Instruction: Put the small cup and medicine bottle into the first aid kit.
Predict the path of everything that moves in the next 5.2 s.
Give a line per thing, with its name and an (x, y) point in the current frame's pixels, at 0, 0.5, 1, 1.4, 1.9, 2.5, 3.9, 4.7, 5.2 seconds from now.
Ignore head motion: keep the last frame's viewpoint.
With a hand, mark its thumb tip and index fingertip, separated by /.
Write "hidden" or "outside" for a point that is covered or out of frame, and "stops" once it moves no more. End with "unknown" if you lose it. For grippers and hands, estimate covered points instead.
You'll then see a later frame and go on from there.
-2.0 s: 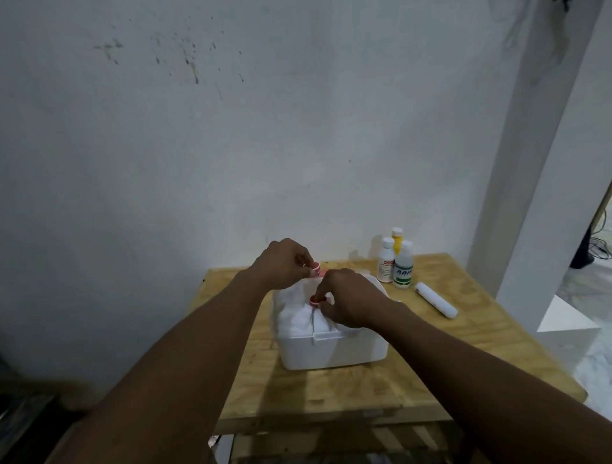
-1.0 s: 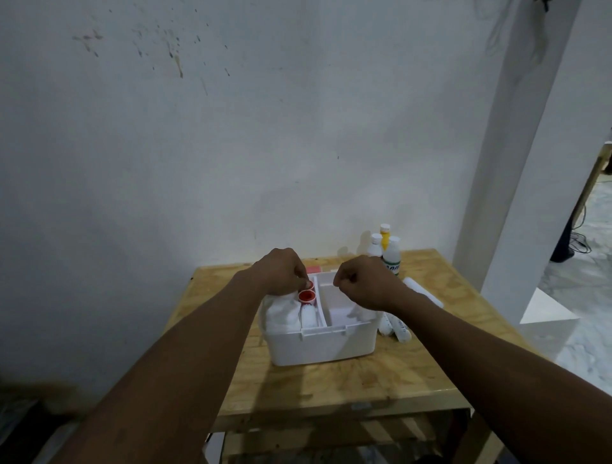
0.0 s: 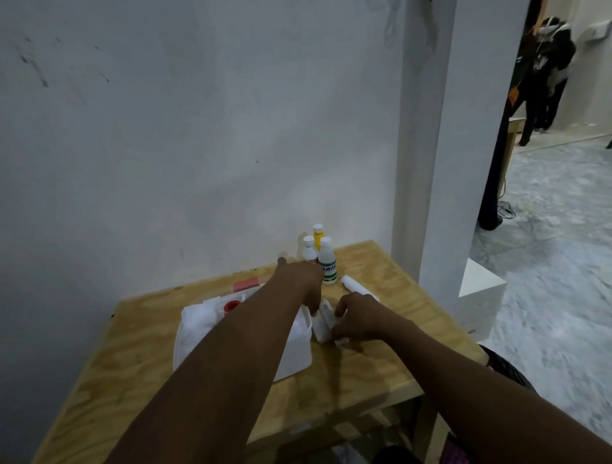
small white gauze roll: (320, 328) (321, 327) (323, 296) (255, 267) (250, 338) (253, 347) (254, 348) hidden hidden
printed wrapped bandage roll: (333, 321) (348, 312) (358, 285) (292, 264) (277, 324) (273, 337) (270, 341) hidden hidden
left hand: (316, 311)/(314, 285) (318, 315)/(316, 289) (316, 284)/(316, 273) (253, 255)/(248, 241) (255, 327)/(254, 305) (264, 344)/(265, 329) (263, 346)/(263, 327) (276, 302)/(272, 297) (322, 261)/(320, 236)
right hand: (335, 332)/(343, 322) (350, 323)/(363, 320) (359, 289)/(372, 283) (297, 253)/(301, 247) (276, 321)/(276, 303) (278, 329)/(275, 324) (281, 325)/(271, 319) (306, 283)/(305, 287) (354, 287)/(362, 277)

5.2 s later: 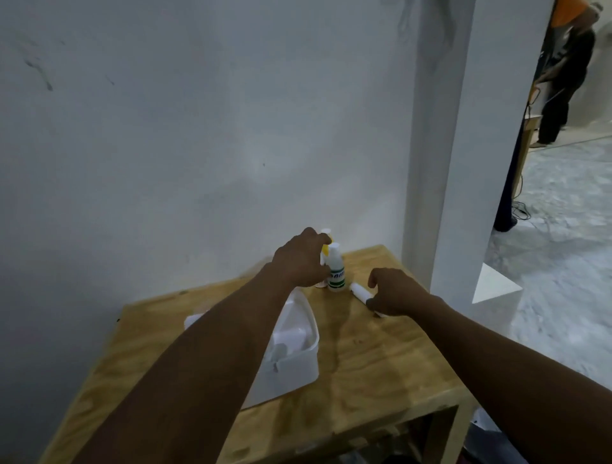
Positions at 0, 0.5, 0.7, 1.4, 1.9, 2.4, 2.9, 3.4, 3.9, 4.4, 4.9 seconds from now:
long white bandage roll: (363, 296) (370, 288) (375, 269) (292, 320) (289, 335) (291, 338) (294, 346) (294, 345) (299, 345) stops
white bottle with green label: (336, 268) (339, 269) (338, 260) (271, 329) (270, 338) (271, 340) (272, 338) (273, 338) (276, 337) (275, 330) (275, 330)
left hand: (330, 269)/(328, 242) (337, 255)/(337, 244) (335, 241)/(332, 232) (277, 291)/(276, 278) (278, 321)/(282, 306) (279, 325)/(284, 310) (278, 325)/(284, 312) (275, 330)/(280, 317) (278, 328)/(284, 321) (280, 302)/(281, 303) (310, 260)/(312, 236)
right hand: (363, 296)/(372, 285) (366, 289)/(378, 286) (374, 262)/(379, 262) (284, 322)/(291, 306) (288, 334)/(292, 328) (293, 336)/(297, 329) (287, 333)/(296, 334) (292, 338)/(297, 333) (301, 324)/(297, 327) (304, 306)/(303, 309) (342, 250)/(335, 237)

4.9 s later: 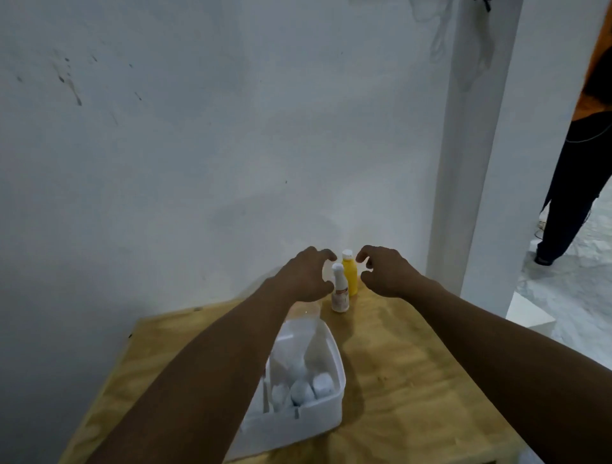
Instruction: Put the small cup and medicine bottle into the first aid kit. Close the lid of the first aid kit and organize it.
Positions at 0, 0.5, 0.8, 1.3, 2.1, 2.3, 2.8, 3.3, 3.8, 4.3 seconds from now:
clear lid with red latch: (302, 312) (302, 312) (302, 312) (302, 312) (282, 315) (277, 316) (266, 318) (257, 282) (257, 299) (265, 353)
white bottle with red label: (339, 290) (336, 286) (325, 269) (287, 304) (292, 335) (295, 333) (296, 334) (296, 334) hidden hidden
yellow bottle with white cap: (350, 274) (350, 276) (358, 274) (327, 284) (318, 359) stops
left hand: (332, 284)/(333, 258) (335, 277)/(335, 267) (325, 259)/(318, 251) (291, 282)/(284, 266) (287, 345)/(295, 328) (286, 342)/(298, 326) (226, 305)/(208, 329) (190, 273)/(206, 304) (178, 297)/(194, 321) (204, 356)/(198, 352)
right hand: (366, 275)/(357, 260) (351, 266)/(345, 256) (353, 254)/(354, 250) (322, 250)/(323, 244) (313, 352)/(307, 334) (314, 330)/(310, 321) (309, 302)/(321, 315) (314, 254)/(312, 282) (326, 269)/(317, 292) (309, 323)/(317, 332)

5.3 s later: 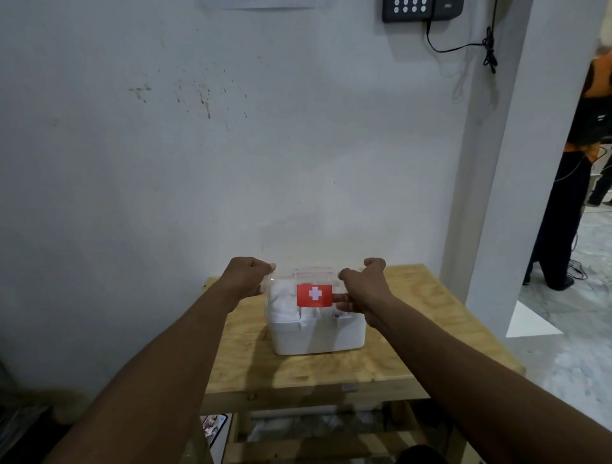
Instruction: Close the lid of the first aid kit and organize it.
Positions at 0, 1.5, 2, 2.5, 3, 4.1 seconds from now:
white first aid box: (317, 322) (317, 322) (317, 322) (319, 325) (323, 315) (336, 278)
clear lid with red latch: (311, 284) (317, 297) (316, 298) (316, 296) (321, 285) (335, 253)
left hand: (273, 267)/(269, 273) (304, 293)/(291, 273) (313, 329)/(294, 274) (268, 291)/(278, 300) (273, 274)/(289, 284) (300, 245)/(304, 255)
right hand: (343, 277)/(361, 260) (335, 296)/(340, 278) (325, 327)/(340, 283) (364, 287)/(365, 283) (367, 275)/(361, 276) (368, 239)/(364, 249)

